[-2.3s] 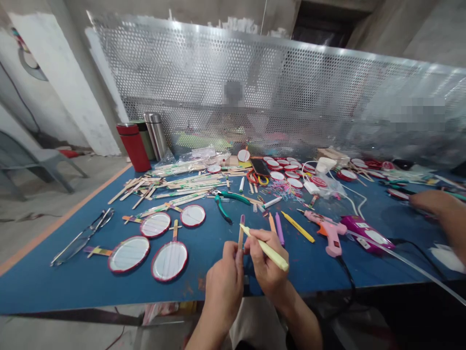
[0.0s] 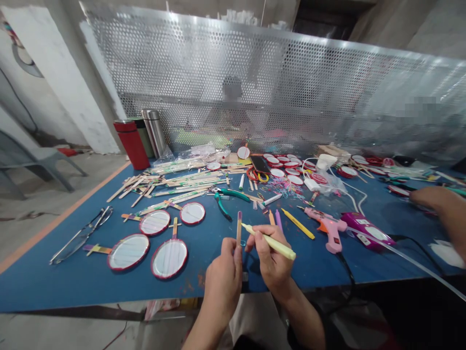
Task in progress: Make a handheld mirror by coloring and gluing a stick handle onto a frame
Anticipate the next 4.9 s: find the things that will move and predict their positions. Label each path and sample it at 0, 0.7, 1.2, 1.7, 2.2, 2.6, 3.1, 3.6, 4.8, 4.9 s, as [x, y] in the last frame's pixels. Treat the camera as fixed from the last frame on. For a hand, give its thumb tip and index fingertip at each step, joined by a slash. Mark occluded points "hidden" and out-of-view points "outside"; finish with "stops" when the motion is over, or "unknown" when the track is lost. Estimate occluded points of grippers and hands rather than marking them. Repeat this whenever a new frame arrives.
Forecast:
wooden craft stick with purple tip: [239, 232] [237, 231] [236, 231] [237, 231] [238, 232] [238, 232] [239, 231] [237, 231] [225, 228] [226, 228]
pale yellow marker: [271, 243] [274, 248] [267, 246] [272, 247] [271, 245] [268, 244] [273, 245] [274, 248] [276, 257] [277, 238]
left hand: [236, 247]/[239, 253] [236, 245]/[239, 253] [235, 245]/[238, 251] [236, 246]/[239, 251] [237, 246]/[239, 252] [237, 247]/[239, 252] [237, 246]/[239, 252] [236, 245]/[238, 253] [230, 239]/[231, 246] [231, 239]/[232, 247]
right hand: [258, 234]/[252, 232] [257, 238]/[253, 234] [253, 238]/[248, 235] [256, 237]/[253, 231] [255, 236]/[253, 230] [253, 236]/[251, 230] [257, 236]/[254, 230] [258, 239]/[254, 235] [265, 251]/[261, 243] [274, 235]/[265, 227]

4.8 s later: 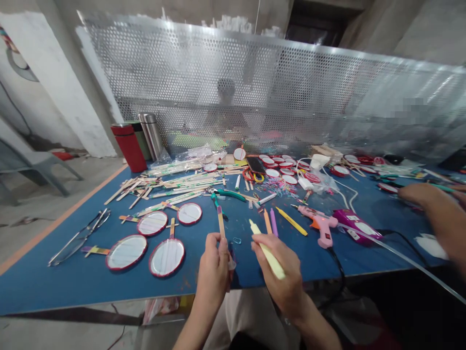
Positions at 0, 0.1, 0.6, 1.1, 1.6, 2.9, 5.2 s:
wooden craft stick with purple tip: [221, 227] [222, 226] [222, 226] [222, 227] [228, 229] [241, 234] hidden
pale yellow marker: [267, 251] [270, 234] [282, 223] stops
left hand: [226, 236]/[227, 244] [227, 236]/[228, 245] [226, 237]/[228, 244] [228, 238]/[228, 244] [233, 239]/[232, 247] [239, 249]/[240, 257] unknown
right hand: [259, 246]/[254, 239] [268, 231]/[259, 224] [263, 237]/[256, 231] [240, 270]/[239, 273] [280, 193]/[275, 192] [275, 241]/[269, 244] [250, 157]/[251, 153]

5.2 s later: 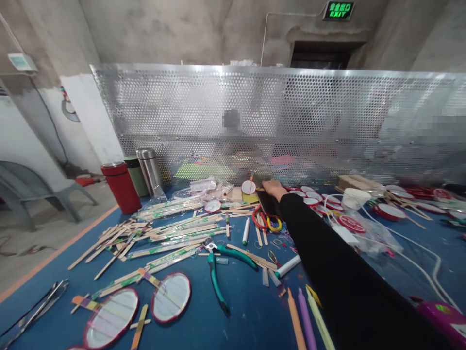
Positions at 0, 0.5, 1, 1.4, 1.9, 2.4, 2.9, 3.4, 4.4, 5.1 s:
orange marker with clear end cap: hidden hidden [275, 209] outside outside outside outside outside outside outside
right hand: [262, 190]/[263, 185] [261, 177]/[263, 173] [269, 200]/[268, 196] outside outside outside outside outside outside outside

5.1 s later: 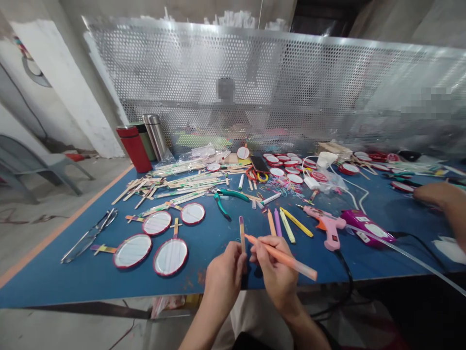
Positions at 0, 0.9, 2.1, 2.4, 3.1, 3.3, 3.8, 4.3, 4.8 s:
wooden craft stick with purple tip: [242, 236] [242, 236] [238, 233] [242, 234] [241, 234] [240, 234] [232, 231] stops
orange marker with clear end cap: [281, 258] [279, 253] [282, 260] [284, 272] [279, 269] [280, 266] [265, 260] hidden hidden
left hand: [243, 253]/[246, 260] [243, 253]/[245, 259] [240, 251]/[244, 253] [240, 252]/[245, 257] [241, 252]/[245, 257] [240, 251]/[244, 257] [238, 247]/[240, 251] stops
right hand: [259, 242]/[258, 242] [260, 242]/[258, 244] [264, 248]/[259, 244] [265, 256]/[262, 252] [259, 256]/[257, 252] [262, 253]/[260, 251] [252, 252]/[247, 249] [273, 181]/[268, 177] [294, 245]/[285, 242]

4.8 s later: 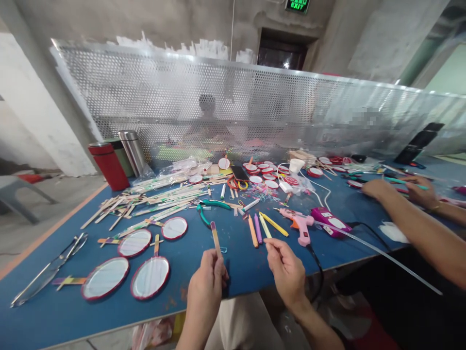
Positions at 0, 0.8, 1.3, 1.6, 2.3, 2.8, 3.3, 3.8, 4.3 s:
wooden craft stick with purple tip: [216, 241] [221, 242] [225, 241] [228, 242] [230, 240] [230, 241] [228, 241] stops
pale yellow marker: [265, 227] [265, 227] [265, 227] [265, 227] [265, 227] [265, 227] [265, 227] [265, 227] [262, 218]
bright yellow marker: [275, 226] [275, 226] [275, 226] [275, 226] [275, 226] [275, 226] [275, 226] [275, 226] [269, 215]
left hand: [221, 257]/[224, 262] [224, 258]/[224, 268] [225, 258]/[226, 267] [226, 260]/[228, 269] [228, 264]/[228, 275] [229, 265]/[230, 275] [227, 264]/[229, 274] [228, 264]/[227, 279] [227, 264]/[228, 278]
right hand: [269, 246]/[262, 244] [267, 252]/[261, 265] [235, 251]/[225, 252] [231, 253]/[227, 260] [233, 250]/[230, 261] [233, 251]/[231, 262] [233, 252]/[229, 262] [252, 240]/[251, 247] [249, 237]/[262, 222]

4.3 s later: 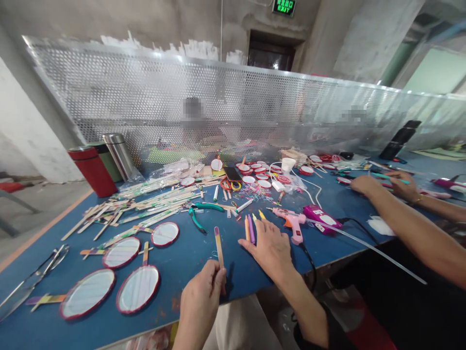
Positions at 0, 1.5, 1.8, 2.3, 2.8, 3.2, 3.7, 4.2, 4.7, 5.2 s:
purple marker: [252, 228] [259, 224] [259, 224] [259, 224] [259, 224] [259, 224] [259, 224] [259, 224] [249, 218] [237, 236]
right hand: [243, 239]/[255, 223] [273, 233]/[274, 235] [266, 234]/[265, 234] [267, 232]/[264, 232] [268, 232]/[268, 235] [267, 222]/[266, 223] [262, 222]/[263, 218] [257, 223]/[258, 225] [256, 223]/[257, 222] [254, 227]/[249, 224]

